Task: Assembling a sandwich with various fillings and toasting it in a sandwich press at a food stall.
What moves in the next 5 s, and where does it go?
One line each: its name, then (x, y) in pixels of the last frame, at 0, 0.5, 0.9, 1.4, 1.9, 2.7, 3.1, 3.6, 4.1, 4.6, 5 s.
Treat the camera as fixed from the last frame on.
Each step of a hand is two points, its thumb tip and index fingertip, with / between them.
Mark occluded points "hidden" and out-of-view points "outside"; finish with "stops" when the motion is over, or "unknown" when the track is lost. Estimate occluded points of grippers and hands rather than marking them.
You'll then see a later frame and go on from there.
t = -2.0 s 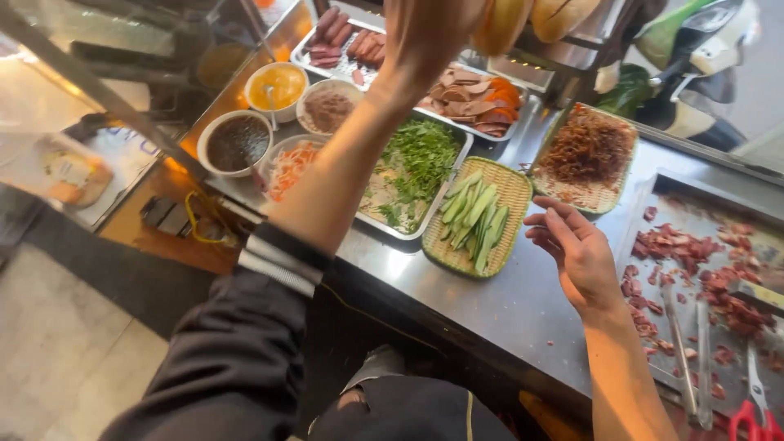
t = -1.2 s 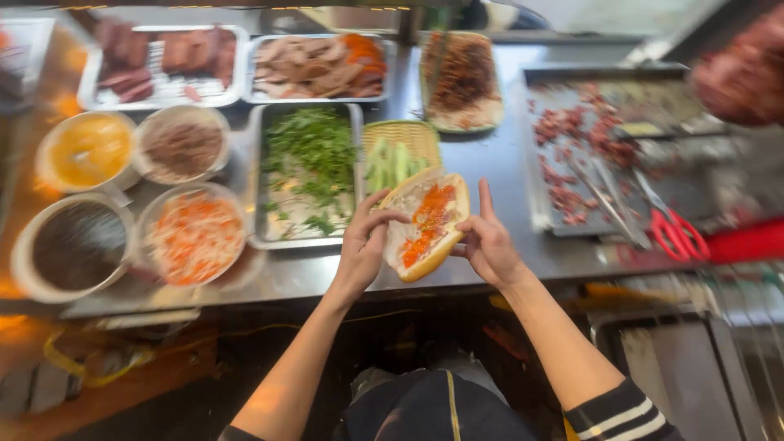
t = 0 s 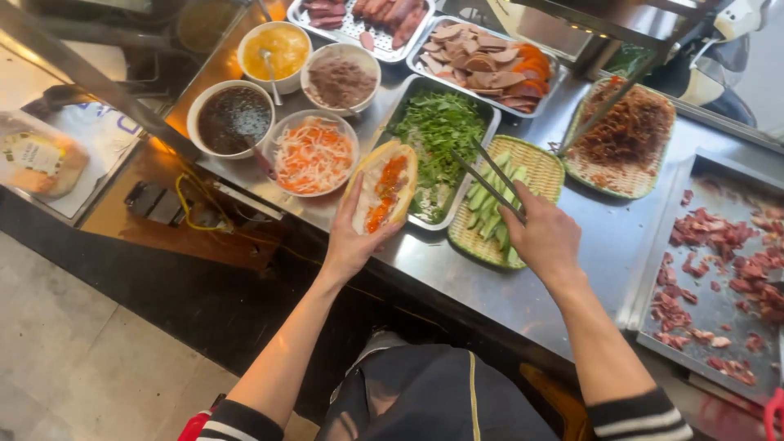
baguette sandwich roll: (383, 187) (355, 162) (362, 158) (406, 145) (375, 144) (403, 145) (398, 148) (405, 153) (416, 161) (417, 158) (409, 155)
metal tongs: (492, 180) (452, 183) (441, 194) (429, 169) (450, 177) (421, 193) (493, 197) (488, 219) (497, 238) (482, 199) (479, 215)
bunch of green herbs: hidden hidden (418, 171) (404, 125) (378, 143) (405, 138) (400, 151) (406, 156) (418, 164) (419, 162) (405, 172)
cucumber strip: hidden hidden hidden hidden hidden hidden hidden hidden (478, 187) (449, 138) (417, 143)
left hand: (402, 226)/(359, 170) (370, 203)/(340, 145) (384, 202)/(347, 142) (427, 194)/(384, 127) (391, 170)/(354, 123) (421, 193)/(380, 125) (414, 193)/(377, 127) (417, 194)/(392, 133) (423, 203)/(402, 141) (435, 207)/(399, 140) (429, 204)/(384, 137)
right hand: (506, 211)/(522, 188) (466, 198)/(475, 178) (455, 224)/(467, 205) (444, 209)/(456, 184) (457, 212)/(477, 184) (437, 225)/(452, 200) (497, 223)/(516, 210) (496, 250)/(505, 236) (503, 263)/(518, 255) (481, 237)/(500, 223) (482, 242)/(500, 227)

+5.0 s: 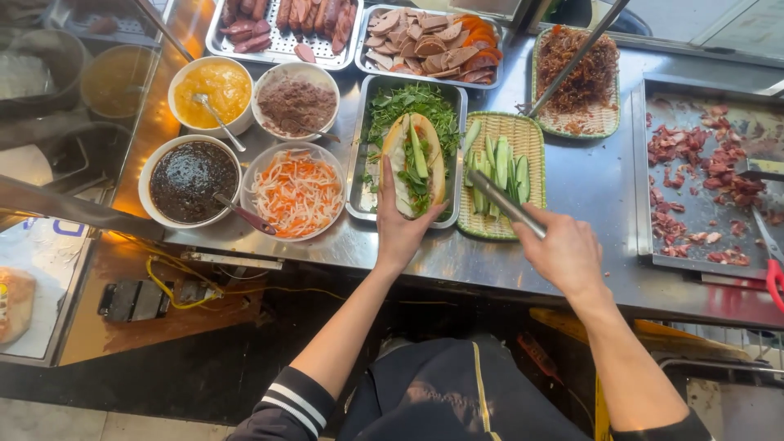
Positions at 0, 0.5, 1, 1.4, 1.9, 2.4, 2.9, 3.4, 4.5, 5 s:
baguette sandwich roll: (413, 165) (424, 170) (485, 155) (620, 187) (675, 194) (682, 185) (692, 167) (704, 170) (676, 158) (680, 164)
metal tongs: (506, 203) (538, 195) (640, 192) (714, 213) (696, 190) (755, 216) (724, 237) (743, 204) (742, 220) (754, 208)
cucumber strip: (418, 151) (427, 154) (495, 140) (633, 175) (687, 181) (694, 176) hidden hidden hidden hidden
left hand: (449, 207)/(380, 154) (458, 208)/(396, 156) (518, 206)/(455, 138) (633, 240)/(587, 155) (704, 234)/(637, 165) (703, 223)/(656, 153) (697, 220)/(664, 141) (703, 224)/(675, 139) (686, 215)/(643, 135) (684, 218)/(646, 139)
right hand: (514, 227)/(522, 207) (546, 228)/(546, 204) (641, 232)/(652, 209) (707, 235)/(724, 229) (698, 218)/(707, 198) (751, 242)/(764, 222) (726, 271)/(743, 245) (743, 248)/(765, 222) (758, 259)/(769, 238) (761, 243)/(777, 216)

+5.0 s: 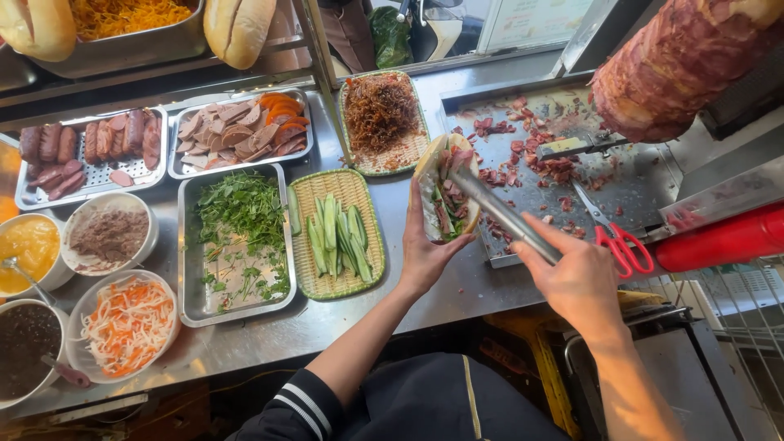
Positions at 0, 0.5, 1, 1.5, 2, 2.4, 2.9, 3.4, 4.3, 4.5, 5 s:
baguette sandwich roll: (447, 187) (452, 196) (433, 205) (459, 204) (438, 207) (440, 209) (445, 211) (456, 216) (146, 327) (23, 396) outside
metal tongs: (503, 214) (494, 209) (530, 191) (527, 200) (517, 214) (513, 229) (549, 184) (564, 208) (189, 350) (79, 372) (85, 371)
left hand: (471, 234)/(411, 175) (475, 244)/(411, 181) (461, 244)/(396, 190) (474, 246)/(422, 190) (443, 233)/(404, 194) (440, 232)/(406, 195) (458, 240)/(406, 204) (487, 254)/(420, 214) (205, 356)/(96, 338) (106, 410)/outside (6, 437)/outside
right hand: (516, 246)/(525, 215) (509, 240)/(514, 209) (538, 206)/(542, 188) (544, 223)/(542, 196) (537, 235)/(534, 203) (530, 247)/(522, 212) (554, 203)/(551, 181) (576, 231)/(566, 201) (286, 338)/(280, 288) (191, 341)/(192, 292) (172, 342)/(165, 317)

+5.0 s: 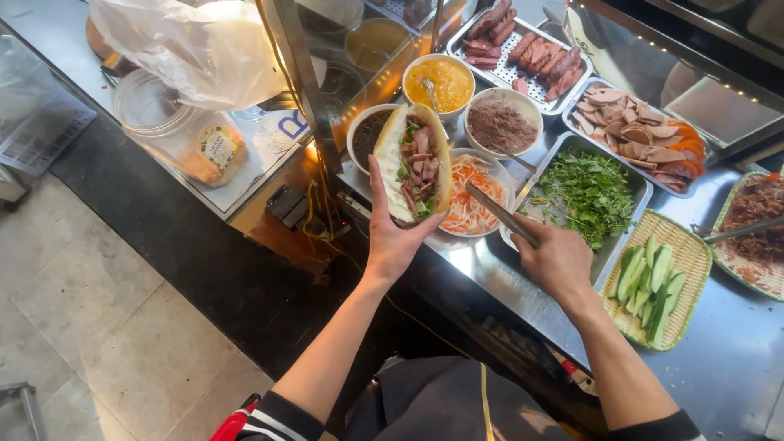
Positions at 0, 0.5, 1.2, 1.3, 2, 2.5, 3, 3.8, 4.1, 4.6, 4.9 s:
baguette sandwich roll: (413, 163) (407, 171) (454, 178) (452, 175) (468, 182) (476, 178) (399, 197) (343, 176) (349, 164) (362, 130) (363, 135)
metal tongs: (502, 214) (505, 214) (559, 185) (533, 199) (564, 203) (627, 220) (579, 234) (423, 170) stops
sauce ladle with dark red handle: (410, 178) (410, 178) (410, 178) (410, 178) (410, 178) (410, 178) (421, 159) (439, 126) (454, 111) (459, 137) (454, 120)
left hand: (445, 210)/(366, 148) (446, 209)/(363, 158) (480, 222)/(411, 163) (484, 221)/(412, 162) (502, 230)/(425, 163) (511, 232)/(428, 164) (386, 230)/(358, 187) (326, 215)/(310, 167) (330, 197)/(317, 153) (331, 148)/(329, 118) (325, 153)/(329, 120)
right hand: (510, 239)/(513, 216) (500, 243)/(499, 217) (548, 216)/(559, 178) (535, 227)/(541, 190) (552, 240)/(558, 201) (593, 262)/(608, 226) (552, 252)/(568, 227) (459, 131)/(458, 120) (496, 112)/(493, 108) (522, 138)/(518, 134) (515, 141)/(512, 130)

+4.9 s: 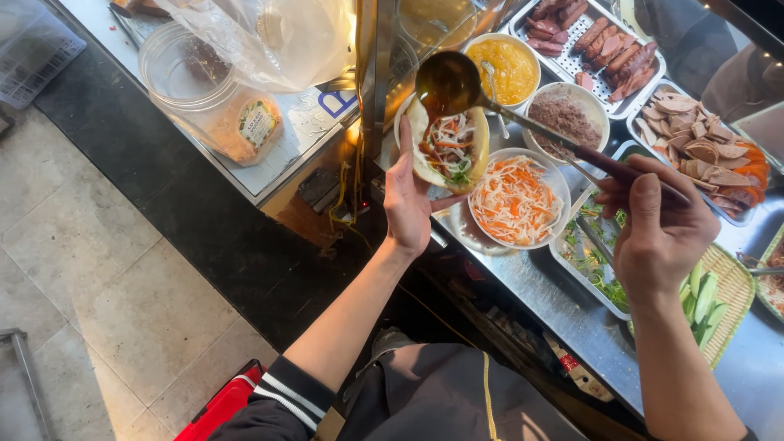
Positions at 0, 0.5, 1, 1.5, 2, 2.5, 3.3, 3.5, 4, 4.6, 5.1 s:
baguette sandwich roll: (443, 141) (440, 140) (410, 154) (522, 159) (605, 110) (566, 44) (587, 40) (583, 30) (591, 43) (588, 63) (575, 80)
metal tongs: (590, 233) (590, 233) (590, 233) (663, 257) outside outside outside outside (724, 31) (681, 118) (710, 187)
sauce ladle with dark red handle: (545, 132) (555, 177) (496, 165) (500, 177) (504, 187) stops
clump of white shredded topping: hidden hidden hidden hidden hidden hidden outside outside outside (596, 49) (579, 77)
left hand: (401, 159)/(401, 116) (391, 156)/(394, 114) (365, 176)/(366, 137) (460, 185)/(461, 137) (558, 121)/(545, 72) (517, 45)/(518, 9) (537, 32)/(537, 5) (539, 27)/outside (543, 53)/(547, 22) (538, 77)/(543, 41) (535, 101)/(534, 62)
right hand: (635, 178)/(628, 162) (627, 244)/(633, 226) (519, 202)/(522, 185) (619, 277)/(642, 264) outside outside outside outside (715, 91)/(736, 62) (694, 160)/(711, 126) (693, 230)/(718, 203)

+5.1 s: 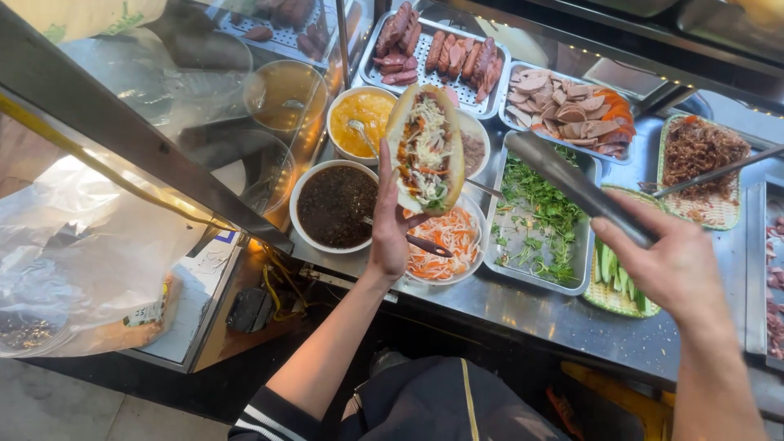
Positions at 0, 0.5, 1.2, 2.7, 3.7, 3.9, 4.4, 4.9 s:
baguette sandwich roll: (426, 148) (656, 242) outside outside hidden hidden hidden hidden
metal tongs: (581, 190) (611, 276) stops
clump of white shredded topping: (428, 145) (664, 238) hidden hidden hidden hidden hidden hidden
left hand: (399, 185)/(385, 141) (618, 270)/(609, 212) outside outside outside outside outside (658, 393)/(639, 391)
right hand: (585, 232)/(594, 196) (640, 280)/(641, 254) outside outside outside outside outside (618, 312)/(612, 289)

